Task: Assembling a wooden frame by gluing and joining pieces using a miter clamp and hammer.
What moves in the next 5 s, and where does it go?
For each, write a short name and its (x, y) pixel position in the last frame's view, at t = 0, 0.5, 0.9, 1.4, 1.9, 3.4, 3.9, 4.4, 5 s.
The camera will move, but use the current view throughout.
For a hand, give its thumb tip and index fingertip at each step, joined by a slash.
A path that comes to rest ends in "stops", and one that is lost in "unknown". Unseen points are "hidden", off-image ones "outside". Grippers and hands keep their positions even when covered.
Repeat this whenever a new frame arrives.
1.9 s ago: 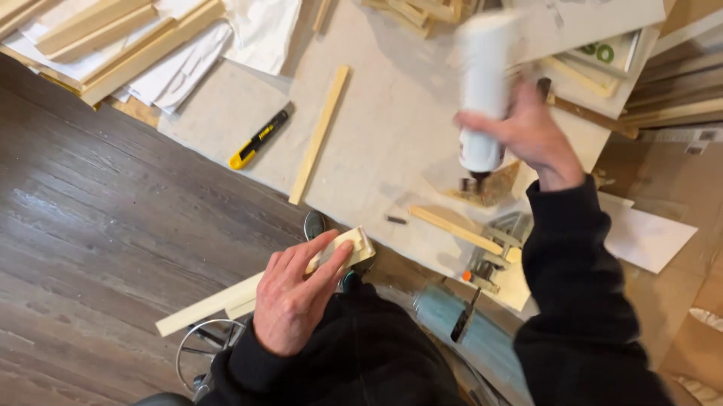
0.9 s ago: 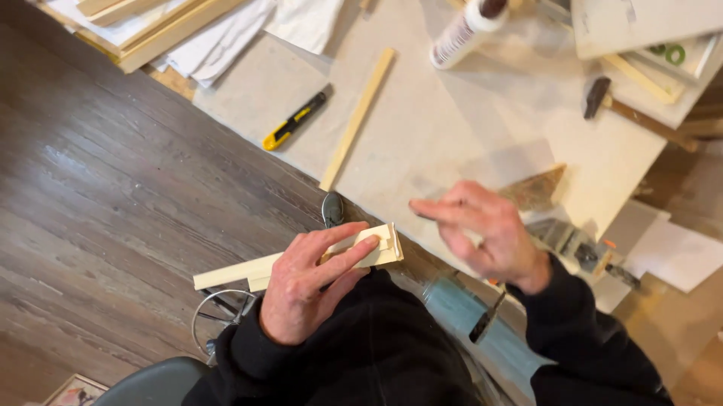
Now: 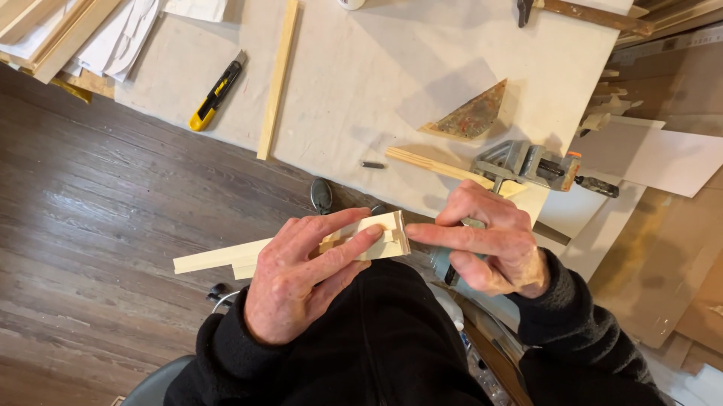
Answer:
long wooden frame moulding: (255, 250) (259, 255) (257, 257) (256, 257) (252, 254) (246, 265) stops
short wooden frame moulding: (325, 258) (331, 265) (329, 267) (328, 267) (326, 264) (321, 266) (319, 266) (311, 263) (321, 265)
right hand: (456, 247)/(419, 230) (454, 228)/(420, 215) (458, 238)/(419, 223) (462, 249)/(422, 246) (472, 259)/(433, 256) (441, 269)/(411, 231) (443, 260)/(417, 216) (417, 256)/(428, 211) (484, 268)/(477, 189)

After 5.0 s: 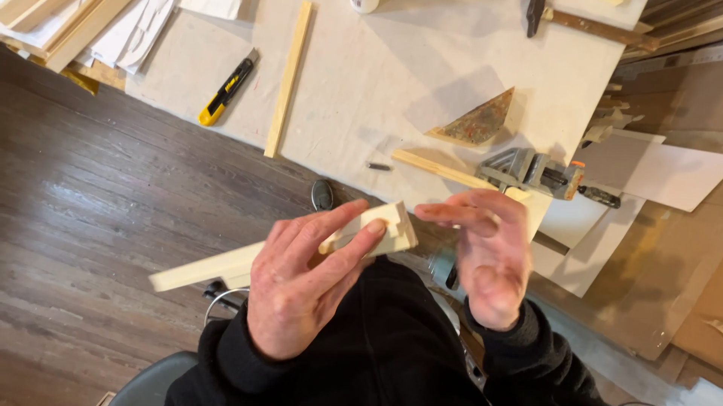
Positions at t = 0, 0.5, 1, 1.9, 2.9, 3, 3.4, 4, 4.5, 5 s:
long wooden frame moulding: (246, 258) (246, 266) (245, 261) (244, 257) (247, 254) (249, 255) (250, 256) (300, 244) (233, 283) (357, 207)
short wooden frame moulding: (322, 261) (341, 254) (330, 260) (322, 260) (321, 259) (327, 258) (329, 254) (297, 266) (316, 257) (365, 253)
left hand: (364, 262)/(377, 223) (357, 269)/(370, 222) (362, 269)/(373, 223) (365, 261)/(376, 219) (365, 258)/(377, 216) (367, 258)/(378, 215) (366, 252)/(375, 212) (309, 276)/(317, 247) (334, 271)/(345, 243) (404, 324)/(426, 315)
right hand: (483, 268)/(478, 191) (487, 292)/(469, 212) (482, 301)/(417, 242) (465, 298)/(417, 225) (498, 319)/(421, 231) (516, 326)/(432, 240) (514, 281)/(450, 236) (359, 218)/(370, 201) (375, 282)/(381, 253) (407, 275)/(410, 215)

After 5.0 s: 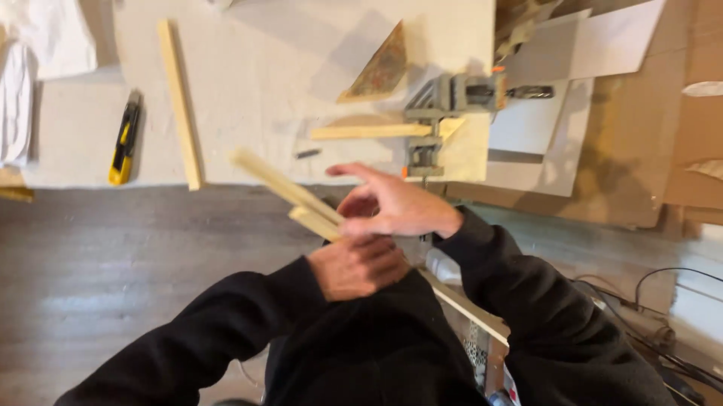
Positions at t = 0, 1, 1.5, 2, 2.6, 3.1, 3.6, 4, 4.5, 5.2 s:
long wooden frame moulding: (288, 189) (441, 63) stops
short wooden frame moulding: (322, 227) (366, 143) stops
paint-stained triangular board: (381, 70) (381, 70) (381, 70) (381, 70) (381, 70) (381, 70) (381, 70) (381, 70) (381, 70) (433, 106)
left hand: (378, 270)/(393, 252) (414, 138)/(416, 115) (335, 94)/(371, 49) (234, 206)/(272, 121) (161, 283)/(214, 156) (179, 294)/(225, 179) (154, 319)/(195, 199) (174, 235)/(216, 173) (357, 89)/(356, 66) (418, 106)/(423, 83)
right hand: (347, 225)/(329, 172) (439, 57)/(462, 10) (448, 132)/(410, 126) (356, 237)/(313, 196) (360, 290)/(303, 259) (346, 296)/(295, 262) (325, 306)/(278, 274) (350, 299)/(312, 267) (454, 73)/(462, 62) (453, 70)/(460, 53)

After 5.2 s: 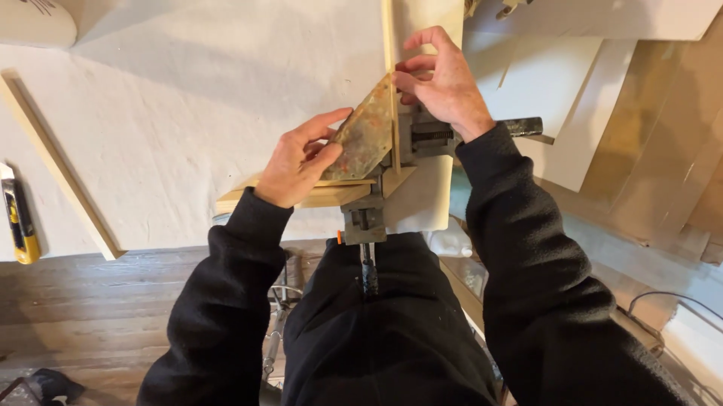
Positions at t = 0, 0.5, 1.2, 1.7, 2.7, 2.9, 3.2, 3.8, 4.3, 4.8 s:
short wooden frame moulding: (311, 196) (311, 196) (304, 193) (306, 190) (327, 186) (326, 181) (331, 180) (329, 185) stops
paint-stained triangular board: (364, 138) (372, 140) (363, 151) (358, 158) (361, 146) (362, 135) (363, 132) (358, 136) stops
left hand: (337, 148)/(345, 111) (353, 151)/(363, 114) (310, 215)/(307, 161) (286, 202)/(302, 172) (350, 207)/(371, 189) (347, 206)/(366, 191) (355, 200)/(363, 191) (351, 208)/(357, 200) stops
right hand: (395, 77)/(407, 49) (402, 74)/(408, 41) (380, 157)/(354, 106) (382, 166)/(345, 129) (378, 160)/(349, 122) (394, 172)/(414, 135) (354, 280)/(372, 262) (360, 291)/(368, 278) (363, 288)/(361, 276) (363, 283)/(360, 276)

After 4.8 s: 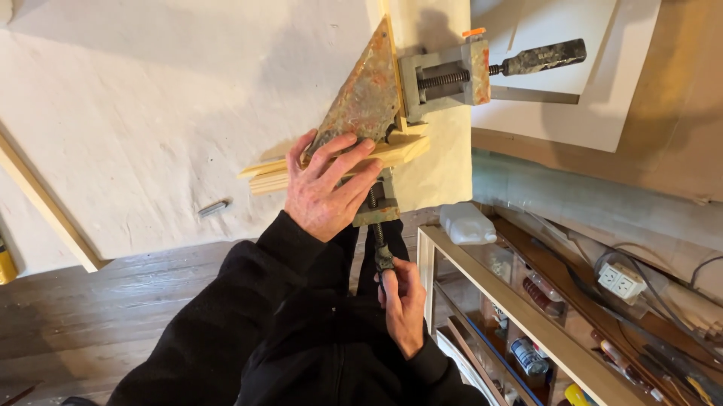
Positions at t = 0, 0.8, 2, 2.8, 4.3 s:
long wooden frame moulding: (389, 25) (389, 25) (375, 13) (387, 6) (387, 6)
left hand: (371, 175)/(375, 165) (385, 171)/(391, 147) (389, 176)/(403, 134) (394, 170)/(402, 134) (394, 170)/(399, 134)
right hand: (389, 269)/(384, 262) (444, 202)/(438, 193) outside (408, 15)/outside (521, 87)/(512, 55)

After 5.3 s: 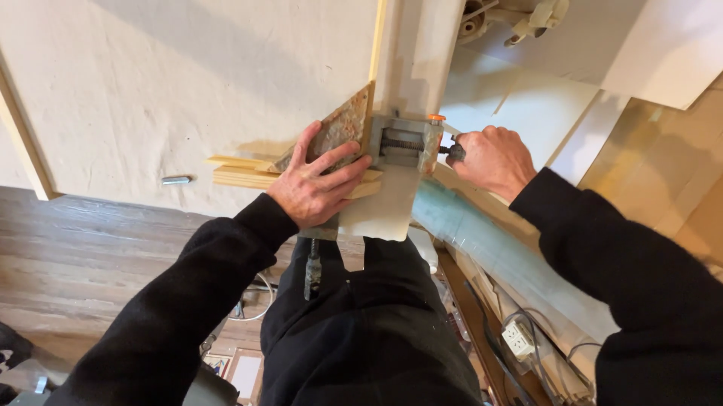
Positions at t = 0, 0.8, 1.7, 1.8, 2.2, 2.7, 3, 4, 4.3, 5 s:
short wooden frame moulding: (296, 177) (335, 191) (328, 202) (336, 197) (338, 198) (328, 195) (330, 200) (297, 188) stops
paint-stained triangular board: (345, 127) (366, 128) (364, 135) (371, 132) (376, 132) (368, 130) (365, 156) stops
gray miter clamp with screw handles: (384, 144) (391, 149) (384, 137) (390, 135) (400, 144) stops
left hand: (346, 201)/(359, 175) (349, 213)/(359, 178) (348, 203)/(363, 179) (348, 205)/(364, 180) (349, 205)/(368, 183) (349, 201)/(374, 178) (331, 191)/(358, 160) (253, 167)/(277, 152) stops
right hand: (459, 159)/(471, 156) (333, 272)/(298, 283) (319, 284)/(331, 267) (318, 281)/(334, 266) (309, 247)/(374, 239) (319, 217)/(364, 204) (306, 215)/(366, 207) (313, 215)/(349, 205) (310, 215)/(346, 204) (311, 218)/(355, 199)

